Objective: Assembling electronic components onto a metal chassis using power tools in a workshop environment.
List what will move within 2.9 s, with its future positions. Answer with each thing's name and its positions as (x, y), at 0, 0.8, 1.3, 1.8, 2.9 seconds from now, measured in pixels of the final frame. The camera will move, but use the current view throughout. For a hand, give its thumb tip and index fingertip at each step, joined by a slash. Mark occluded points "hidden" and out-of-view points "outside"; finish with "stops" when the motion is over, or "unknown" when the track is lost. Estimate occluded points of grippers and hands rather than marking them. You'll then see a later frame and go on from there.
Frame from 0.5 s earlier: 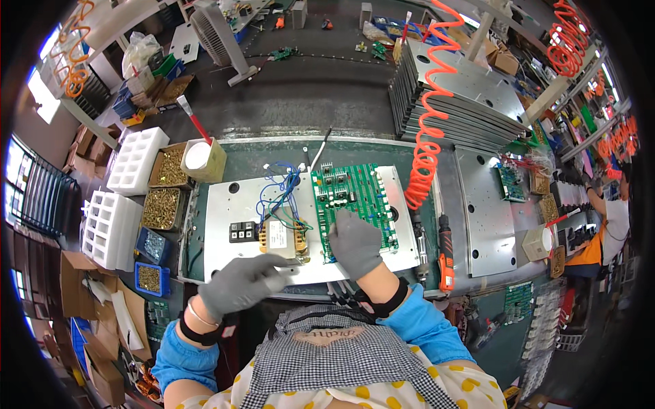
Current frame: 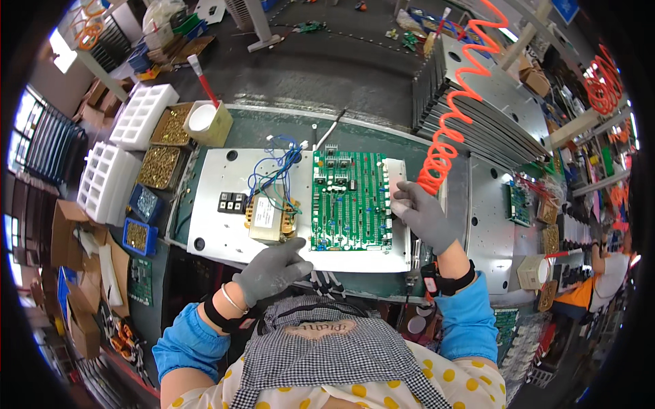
metal chassis plate with green circuit board and transformer: (302, 210) (298, 215) (300, 212) (296, 215) (320, 204)
left hand: (308, 268)/(303, 251) (305, 257)/(306, 251) (301, 253)/(306, 253) (299, 254)/(304, 255) (145, 244)/(139, 242)
right hand: (394, 206)/(400, 185) (389, 199)/(382, 196) (382, 208)/(381, 192) (380, 210)/(379, 195) (445, 269)/(441, 261)

